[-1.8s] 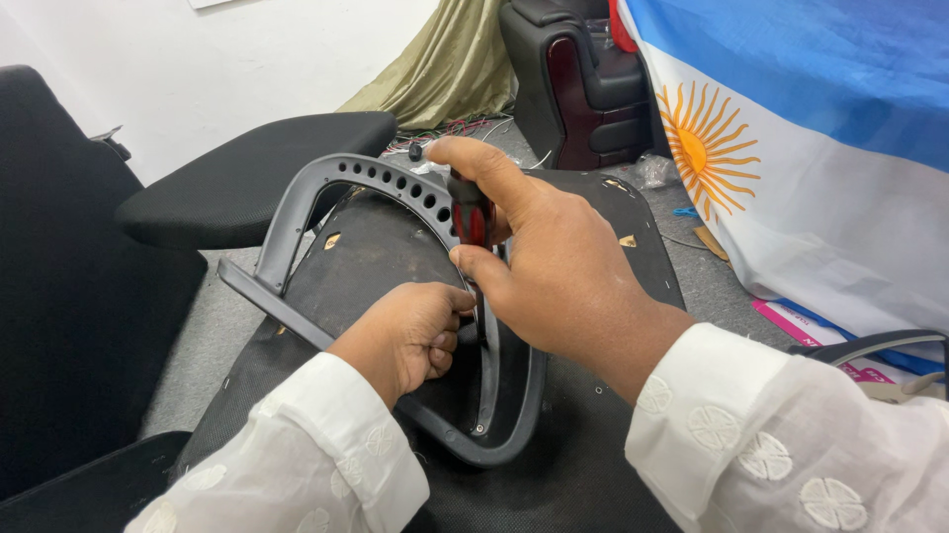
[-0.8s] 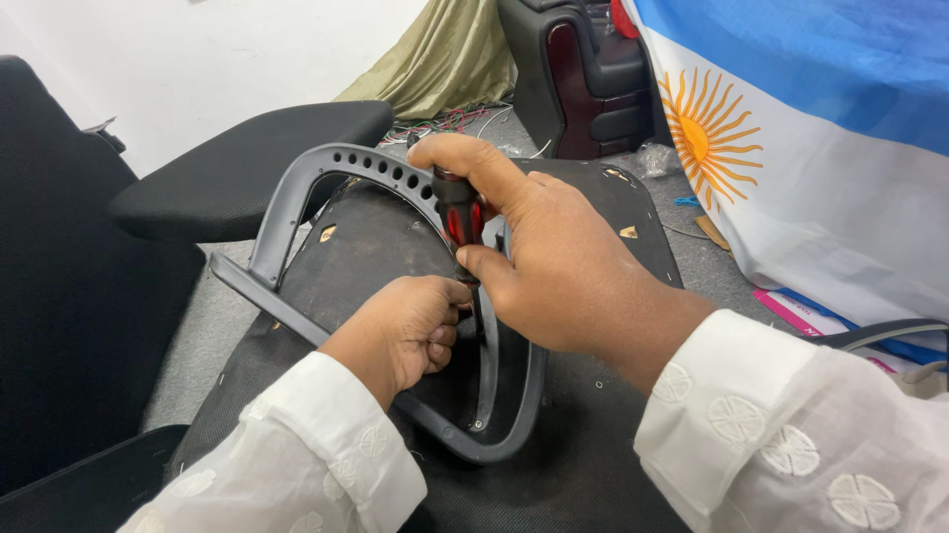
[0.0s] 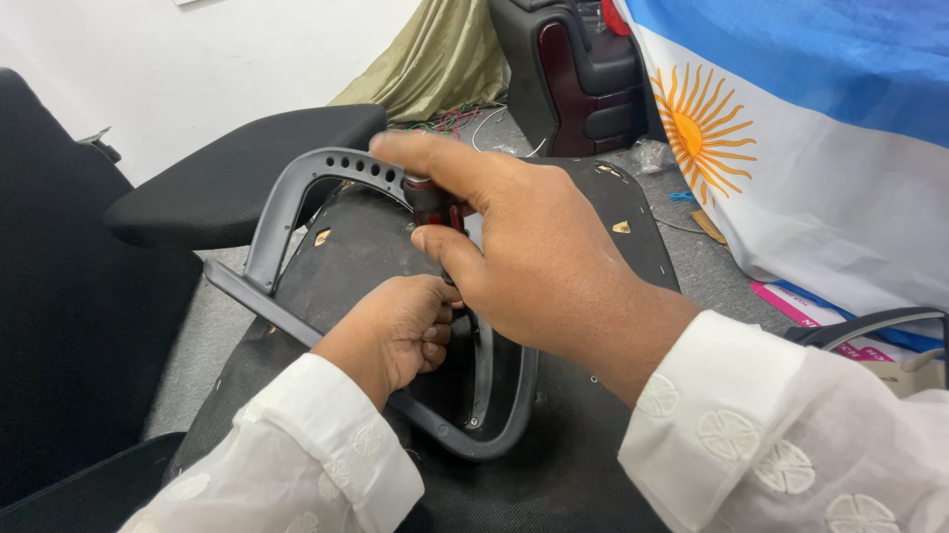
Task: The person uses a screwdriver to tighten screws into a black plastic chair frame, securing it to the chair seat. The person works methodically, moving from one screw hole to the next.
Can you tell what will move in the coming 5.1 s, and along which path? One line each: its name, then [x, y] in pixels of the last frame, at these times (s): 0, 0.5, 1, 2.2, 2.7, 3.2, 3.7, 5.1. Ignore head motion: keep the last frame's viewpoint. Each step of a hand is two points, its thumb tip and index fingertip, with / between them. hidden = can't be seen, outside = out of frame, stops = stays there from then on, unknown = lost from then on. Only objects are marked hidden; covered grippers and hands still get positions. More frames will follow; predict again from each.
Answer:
red and black screwdriver: [442, 219] [459, 220] [451, 226] [500, 345] [580, 299] [607, 287] [588, 280] [454, 295]
black plastic chair frame with holes: [397, 181] [422, 196] [416, 194] [461, 275] [460, 274] [501, 278] [509, 318] [509, 349]
left hand: [463, 287]/[457, 299] [461, 289]/[453, 298] [463, 287]/[453, 300] [441, 312]/[439, 330] [503, 271]/[458, 317] [484, 370]/[483, 357] [369, 219]/[421, 256] [473, 335]/[479, 338]
right hand: [427, 239]/[382, 144] [451, 240]/[412, 149] [441, 251]/[416, 161] [507, 263]/[508, 292] [592, 225]/[584, 244] [612, 211]/[601, 232] [546, 186]/[554, 212] [484, 328]/[498, 310]

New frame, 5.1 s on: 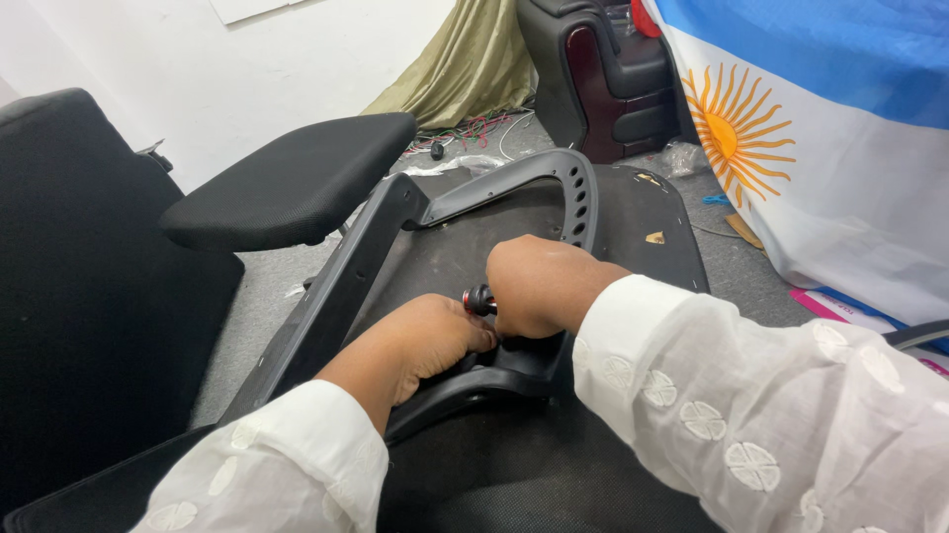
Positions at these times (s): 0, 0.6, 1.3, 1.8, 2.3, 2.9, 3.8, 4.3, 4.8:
red and black screwdriver: [479, 301] [479, 298] [485, 294] [488, 283] [490, 283] [493, 284] [498, 162] [480, 180] [479, 185]

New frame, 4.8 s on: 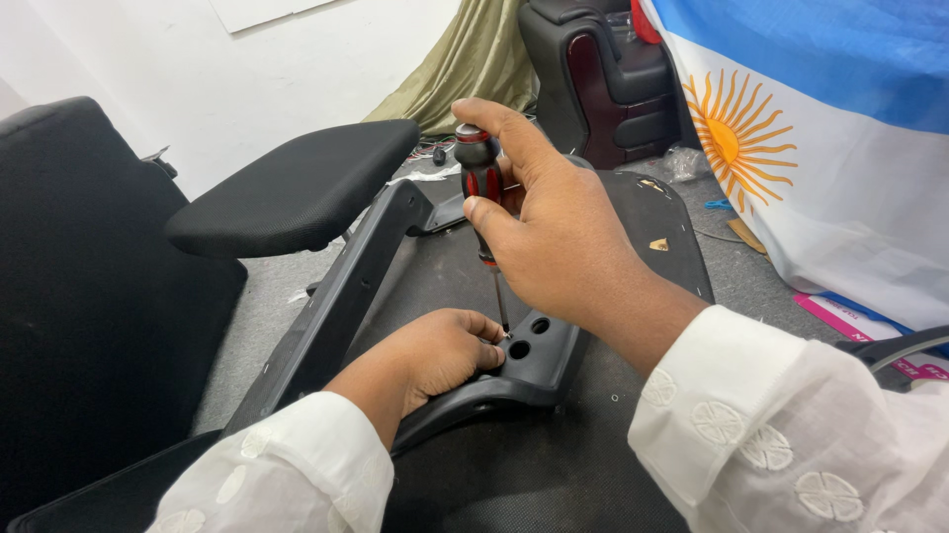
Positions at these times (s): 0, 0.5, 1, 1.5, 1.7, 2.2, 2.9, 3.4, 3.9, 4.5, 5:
red and black screwdriver: [482, 192] [491, 195] [498, 191] [496, 195] [493, 197] [443, 237] [424, 256] [442, 244] [423, 255] [425, 253] [430, 250]
left hand: [503, 354]/[513, 347] [506, 336]/[512, 346] [504, 335]/[510, 350] [503, 332]/[509, 345] [503, 332]/[509, 346] [500, 337]/[510, 349] [509, 343]/[514, 355] stops
right hand: [471, 207]/[461, 111] [478, 207]/[470, 111] [485, 205]/[487, 104] [484, 211]/[482, 111] [481, 213]/[473, 115] [424, 273]/[380, 167] [429, 289]/[335, 218] [435, 280]/[360, 196] [420, 301]/[332, 217] [438, 292]/[356, 218] [429, 291]/[368, 212]

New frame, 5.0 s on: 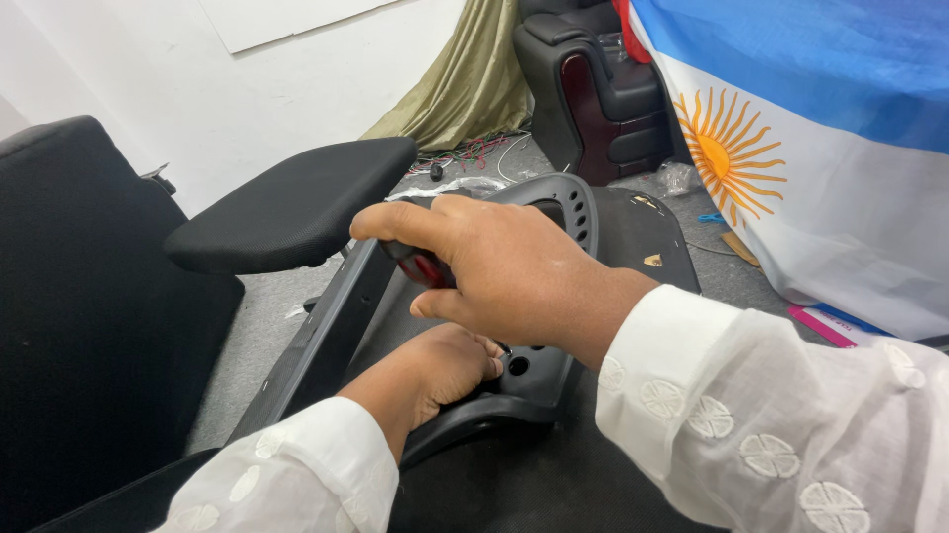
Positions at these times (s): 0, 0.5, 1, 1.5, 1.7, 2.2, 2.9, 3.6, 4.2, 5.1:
red and black screwdriver: [427, 269] [446, 258] [451, 252] [444, 254] [442, 263] [444, 257] [434, 274] [434, 257] [447, 258] [438, 250]
left hand: [504, 361]/[521, 366] [513, 357]/[515, 373] [511, 358]/[510, 364] [511, 364]/[502, 378] [511, 360]/[506, 373] [517, 363]/[510, 373] [511, 361]/[511, 372] [512, 361]/[512, 373] [504, 367]/[511, 371] [504, 369]/[508, 365]
right hand: [426, 309]/[366, 234] [432, 292]/[376, 202] [437, 279]/[360, 186] [447, 279]/[353, 188] [448, 299]/[383, 217] [438, 296]/[382, 207] [454, 297]/[353, 228] [428, 297]/[362, 203] [471, 285]/[395, 204] [428, 278]/[377, 209]

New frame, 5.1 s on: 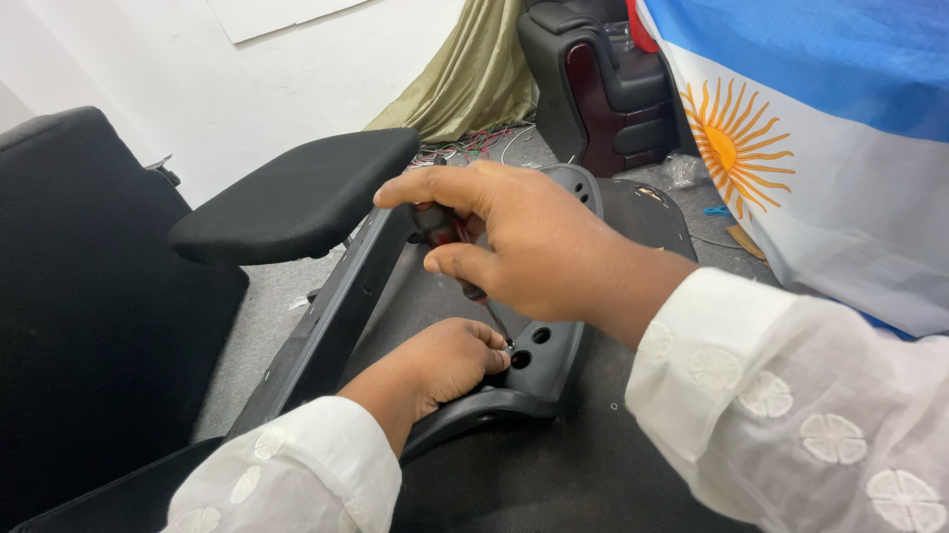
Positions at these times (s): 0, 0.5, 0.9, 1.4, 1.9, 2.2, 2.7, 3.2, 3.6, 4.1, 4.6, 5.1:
red and black screwdriver: [446, 237] [448, 252] [443, 242] [457, 260] [450, 272] [447, 230] [445, 242] [434, 241] [449, 225] [440, 227] [429, 236] [447, 222]
right hand: [436, 265]/[385, 195] [467, 262]/[383, 191] [431, 271]/[396, 190] [432, 230]/[381, 171] [433, 265]/[376, 216] [430, 259]/[405, 189] [421, 273]/[399, 190] [429, 256]/[378, 191] [418, 250]/[407, 178] [418, 251]/[399, 171] [424, 252]/[386, 182] [422, 239]/[432, 171]

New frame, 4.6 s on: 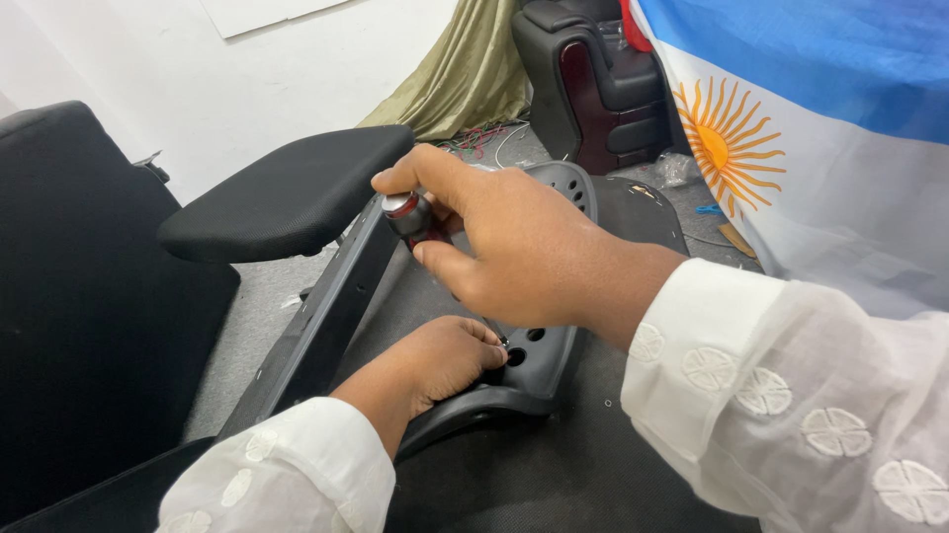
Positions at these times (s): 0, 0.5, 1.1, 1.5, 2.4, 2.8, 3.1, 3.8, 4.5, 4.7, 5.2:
red and black screwdriver: [424, 235] [443, 221] [454, 239] [432, 242] [447, 234] [450, 227] [445, 228] [447, 232] [512, 229] [516, 225] [550, 199]
right hand: [419, 252]/[380, 181] [417, 238]/[427, 170] [461, 259]/[391, 175] [426, 274]/[368, 185] [454, 253]/[383, 168] [456, 255]/[399, 157] [450, 259]/[400, 162] [455, 266]/[402, 158] [497, 254]/[504, 123] [504, 250]/[512, 119] [536, 213]/[608, 92]

